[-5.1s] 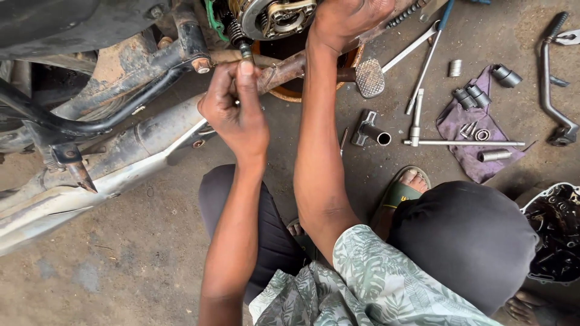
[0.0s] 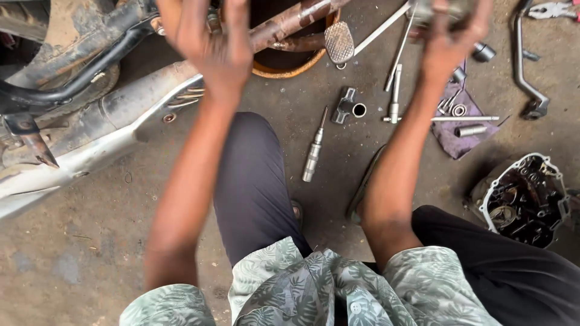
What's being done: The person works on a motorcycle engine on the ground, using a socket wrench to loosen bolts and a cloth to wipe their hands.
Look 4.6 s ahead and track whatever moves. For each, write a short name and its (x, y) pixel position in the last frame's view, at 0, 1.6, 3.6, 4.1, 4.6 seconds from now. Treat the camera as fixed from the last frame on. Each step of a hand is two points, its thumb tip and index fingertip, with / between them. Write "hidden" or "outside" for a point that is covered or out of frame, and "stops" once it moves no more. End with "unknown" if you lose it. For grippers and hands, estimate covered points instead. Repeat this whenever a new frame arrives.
purple cloth: (460, 127) (460, 127) (412, 116) (412, 131) (412, 131)

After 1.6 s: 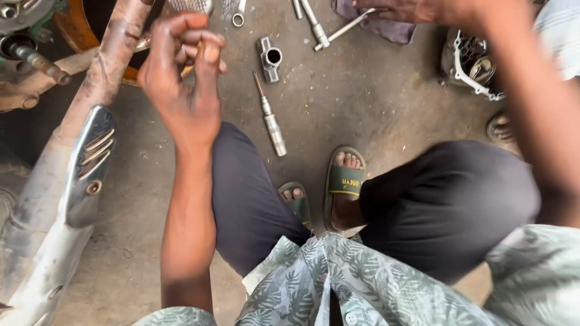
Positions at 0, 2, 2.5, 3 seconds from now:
purple cloth: (385, 24) (384, 24) (389, 42) (389, 42)
left hand: (217, 38)/(206, 22) (346, 37)/(344, 39) (332, 44)/(333, 41) (362, 18)/(356, 18)

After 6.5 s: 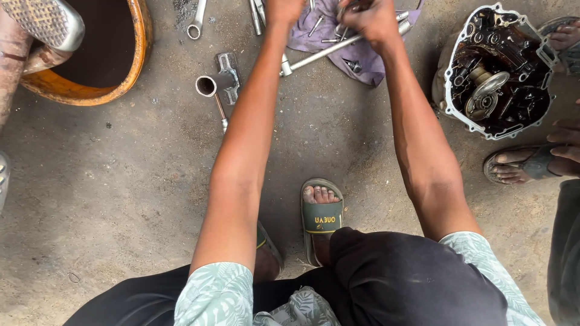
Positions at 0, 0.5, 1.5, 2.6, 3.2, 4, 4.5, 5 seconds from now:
handful of steel bolts: (349, 11) (363, 18) (366, 23) (351, 63) (349, 67) (440, 56) hidden hidden
small bunch of steel bolts: (316, 24) (315, 19) hidden hidden (313, 52) (318, 51) (509, 62) hidden
right hand: (342, 20)/(343, 9) outside/(366, 2) (376, 4)/(373, 8) (345, 69)/(355, 55) (343, 76)/(356, 69) (450, 57)/(451, 60) (505, 78)/(505, 74) (360, 82)/(363, 74)

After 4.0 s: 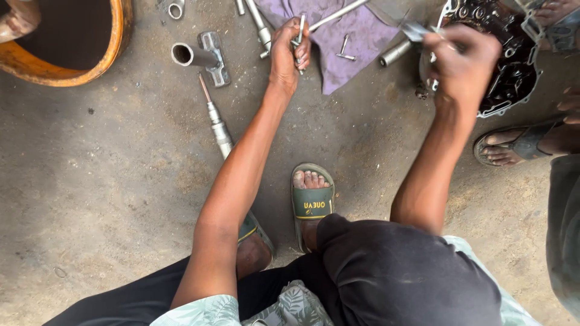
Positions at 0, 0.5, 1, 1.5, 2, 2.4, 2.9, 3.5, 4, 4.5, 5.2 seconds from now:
purple cloth: (344, 41) (344, 41) (344, 41) (344, 41) (344, 41) (344, 41) (325, 67) (313, 131) (207, 136) (176, 154) (227, 95)
small bunch of steel bolts: (299, 38) (491, 37) hidden hidden hidden hidden hidden hidden hidden hidden hidden
pair of loose steel bolts: (345, 50) (345, 50) (334, 42) (324, 35) (298, 42) (383, 59) (361, 81) hidden hidden hidden hidden
left hand: (298, 26)/(308, 33) (478, 58)/(480, 31) (332, 44)/(332, 22) (330, 37)/(325, 24) (297, 35)/(296, 19) (316, 49)/(323, 22) (320, 57)/(319, 46) (302, 62)/(301, 53) (245, 75)/(244, 72) (219, 63)/(234, 68) (240, 59)/(280, 31)
right hand: (431, 34)/(432, 38) (488, 55)/(488, 51) (344, 68)/(347, 60) (347, 65)/(342, 59) (330, 60)/(331, 47) (411, 29)/(399, 33) (365, 75)/(376, 58) (369, 69)/(356, 58) (272, 98)/(254, 85) (251, 132)/(236, 86) outside

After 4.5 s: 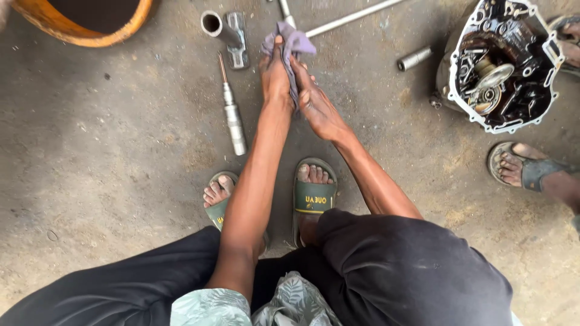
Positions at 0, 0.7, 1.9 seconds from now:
purple cloth: (292, 50) (340, 12) (295, 38)
left hand: (276, 40)/(286, 50) (318, 22)/(350, 14) (258, 21)/outside
right hand: (308, 96)/(294, 58) outside (355, 23)/outside

